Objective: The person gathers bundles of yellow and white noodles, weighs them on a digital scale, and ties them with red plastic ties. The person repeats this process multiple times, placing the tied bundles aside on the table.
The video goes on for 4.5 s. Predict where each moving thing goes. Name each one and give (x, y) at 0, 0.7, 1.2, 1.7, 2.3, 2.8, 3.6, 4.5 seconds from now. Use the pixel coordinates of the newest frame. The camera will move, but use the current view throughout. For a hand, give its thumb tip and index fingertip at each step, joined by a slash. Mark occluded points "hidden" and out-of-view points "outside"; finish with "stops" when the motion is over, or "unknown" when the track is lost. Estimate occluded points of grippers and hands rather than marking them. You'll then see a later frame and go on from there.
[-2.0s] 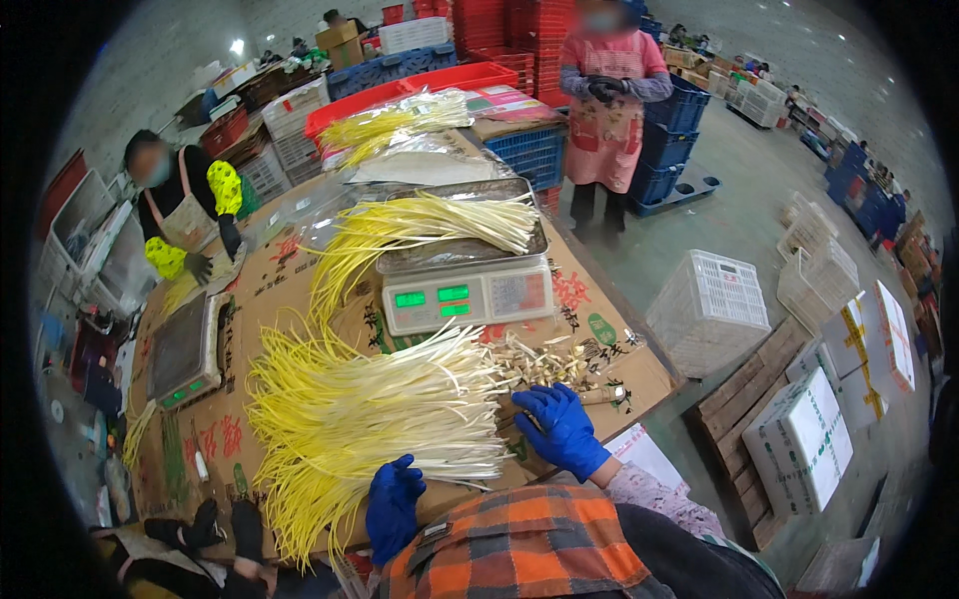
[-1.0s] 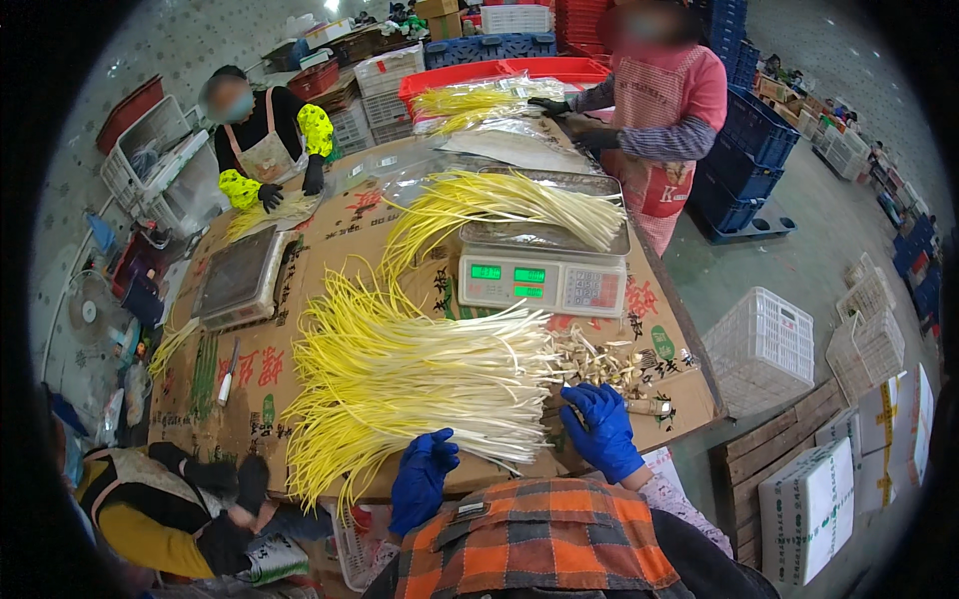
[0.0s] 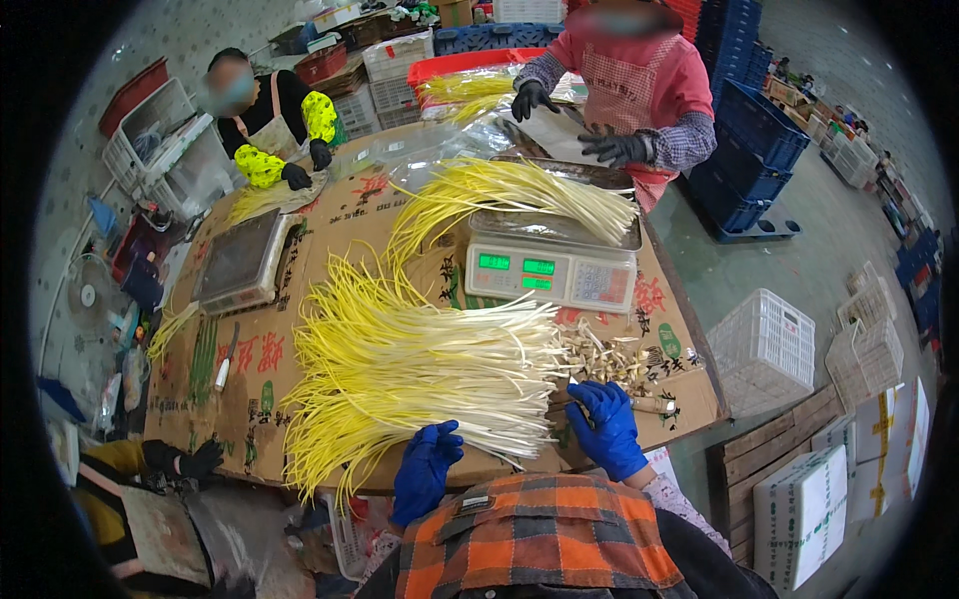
bundle of yellow chives: hidden hidden hidden hidden (439, 346) (452, 334) (444, 304) (454, 323)
left hand: (424, 432)/(445, 424) (428, 429)/(450, 425) (444, 407)/(431, 384) (474, 382)/(501, 297) (482, 389)/(496, 315) (481, 361)/(479, 319) (461, 327)/(453, 288) (475, 347)/(468, 296)
right hand: (572, 410)/(573, 389) (570, 412)/(571, 390) (574, 408)/(573, 387) (588, 395)/(586, 375) (578, 388)/(578, 365) (582, 377)/(584, 354) (563, 361)/(558, 342) (487, 331)/(479, 318)

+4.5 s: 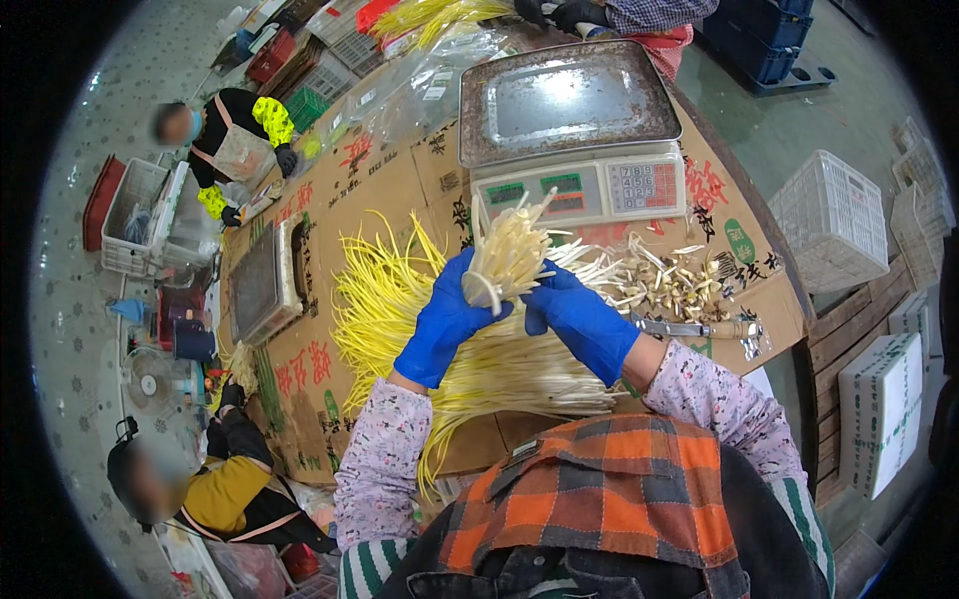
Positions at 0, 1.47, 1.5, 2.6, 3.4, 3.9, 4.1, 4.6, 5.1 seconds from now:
bundle of yellow chives: (482, 282) (205, 274) (202, 270) (391, 75) (511, 112) (495, 109) stops
left hand: (512, 304)/(489, 245) (133, 238)/(134, 221) (114, 235)/(118, 219) (448, 48)/(465, 19) (603, 130)/(604, 54) (506, 116)/(495, 81) (493, 133)/(482, 101) (491, 251)/(474, 220) (468, 303)/(446, 279)
right hand: (517, 290)/(506, 273) (503, 334)/(496, 275) (503, 332)/(498, 274) (497, 344)/(490, 285) (497, 347)/(489, 288) (501, 345)/(493, 284) (502, 343)/(493, 283) (571, 108)/(574, 59) (573, 82)/(584, 73)

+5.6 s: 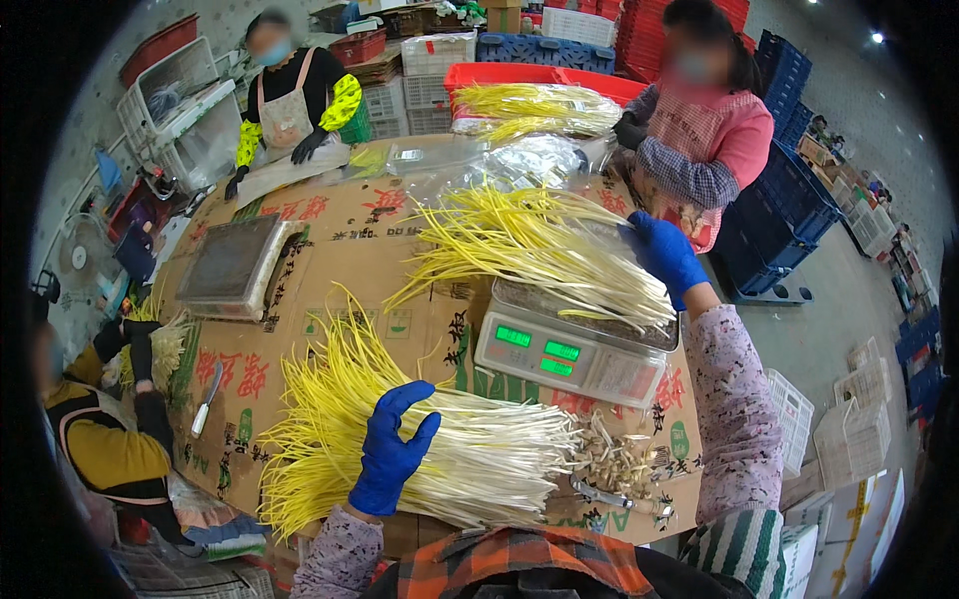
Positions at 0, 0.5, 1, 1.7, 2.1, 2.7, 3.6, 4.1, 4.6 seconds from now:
few yellow chive stalks: (592, 228) (587, 224) (546, 66) (423, 407) hidden hidden hidden hidden hidden
single chive stalk: hidden hidden hidden hidden hidden hidden (398, 436) (360, 425) (390, 435)
left hand: (437, 421)/(426, 390) (439, 423)/(430, 394) (418, 435)/(404, 407) (395, 483)/(381, 460) (401, 481)/(386, 459) (415, 416)/(388, 407) (373, 428)/(372, 425) (363, 422)/(355, 418) (375, 422)/(369, 431)
right hand: (622, 232)/(631, 233) (614, 240)/(618, 229) (606, 72)/(612, 65) (484, 413)/(482, 399) (495, 477)/(488, 430) (542, 459)/(542, 442) (420, 436)/(428, 434) (429, 420)/(432, 403) (402, 452)/(419, 448)

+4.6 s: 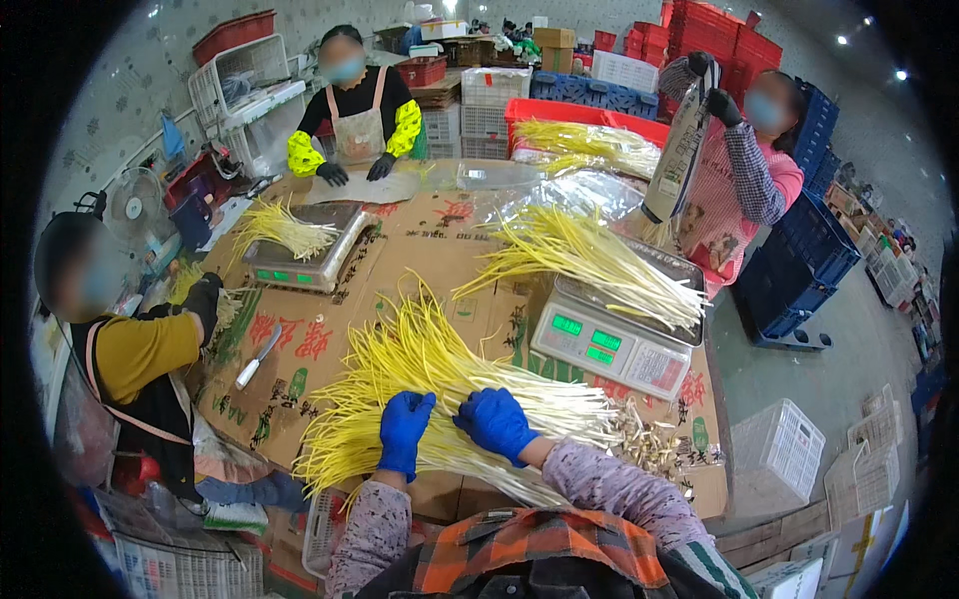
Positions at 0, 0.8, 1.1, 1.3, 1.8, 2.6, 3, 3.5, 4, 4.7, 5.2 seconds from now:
single chive stalk: (444, 407) (447, 395) (459, 400) (471, 392) (472, 401) (437, 412) hidden hidden hidden hidden hidden
left hand: (431, 395)/(421, 405) (436, 391)/(440, 394) (447, 391)/(453, 392) (465, 408)/(475, 406) (483, 415)/(481, 409) (449, 416)/(444, 405) (426, 426)/(412, 415) (450, 433)/(445, 416) (455, 433)/(448, 419) (464, 493)/(463, 487) (475, 428)/(478, 415)
right hand: (455, 421)/(469, 421) (456, 397)/(472, 405) (465, 399)/(470, 406) (468, 393)/(470, 397) (461, 384)/(480, 385) (624, 396)/(644, 398) (665, 426)/(679, 440) (644, 431)/(649, 430) (625, 358)/(629, 352) (610, 449)/(614, 433) (587, 460)/(590, 444)

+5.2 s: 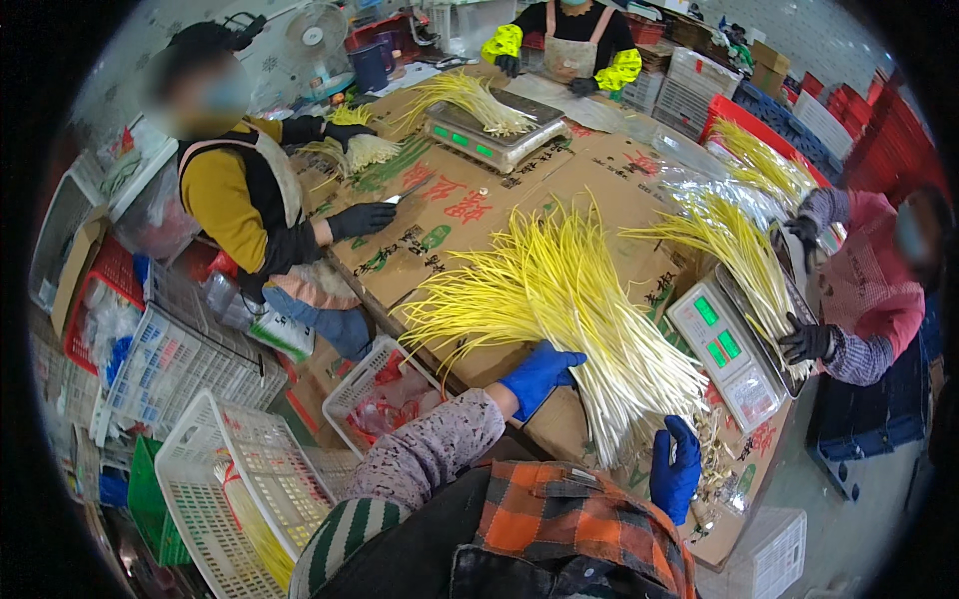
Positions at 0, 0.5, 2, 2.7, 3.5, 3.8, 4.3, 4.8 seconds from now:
left hand: (585, 354)/(590, 345) (499, 328)/(504, 333) (615, 384)/(638, 342) (604, 392)/(640, 345) (607, 375)/(634, 343) (605, 378)/(637, 347) (596, 386)/(630, 355) (610, 386)/(638, 358)
right hand: (660, 437)/(671, 424) (560, 443)/(556, 429) (671, 349)/(672, 336) (706, 399)/(701, 384) (733, 434)/(740, 417) (697, 429)/(709, 414) (679, 413)/(703, 398) (727, 460)/(736, 440)

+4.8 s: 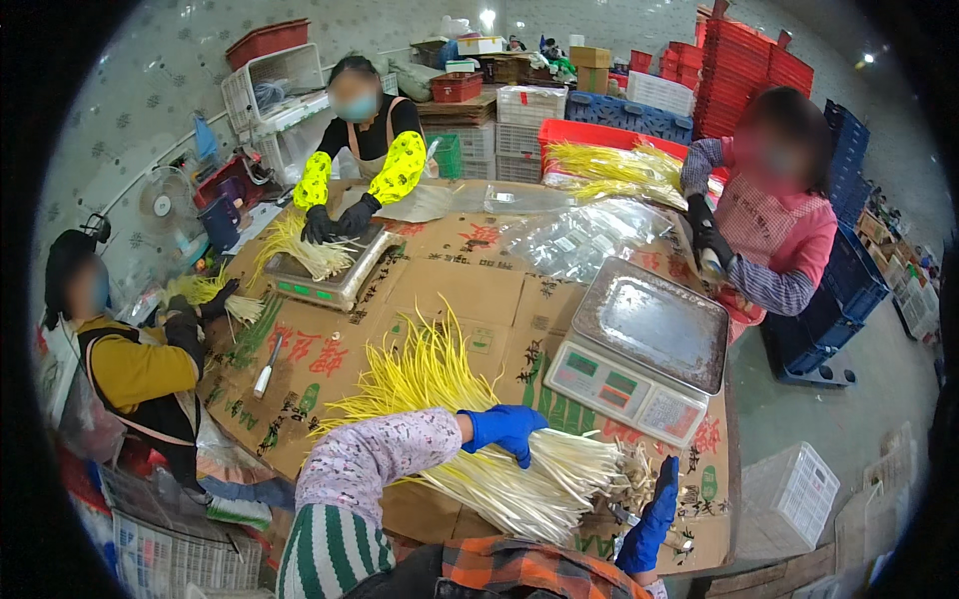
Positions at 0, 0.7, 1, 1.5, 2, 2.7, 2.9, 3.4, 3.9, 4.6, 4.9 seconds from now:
bundle of yellow chives: (502, 431) (519, 391) (520, 392) (526, 410) (525, 401) (527, 392) (527, 386) (529, 390) (513, 367) (354, 202) (441, 114)
left hand: (524, 469)/(544, 429) (527, 421)/(531, 388) (527, 423)/(531, 388) (522, 445)/(536, 398) (531, 426)/(532, 392) (534, 419)/(532, 385) (535, 417)/(531, 384) (533, 417)/(536, 386) (525, 394)/(520, 364) (376, 135)/(369, 123) (531, 105)/(530, 57)
right hand: (668, 487)/(673, 460) (591, 464)/(578, 444) (569, 446)/(566, 430) (550, 421)/(552, 405) (545, 433)/(556, 411) (584, 419)/(576, 421) (565, 451)/(578, 439) (515, 445)/(526, 425) (498, 456)/(525, 432) (507, 455)/(529, 426) (507, 453)/(529, 428)

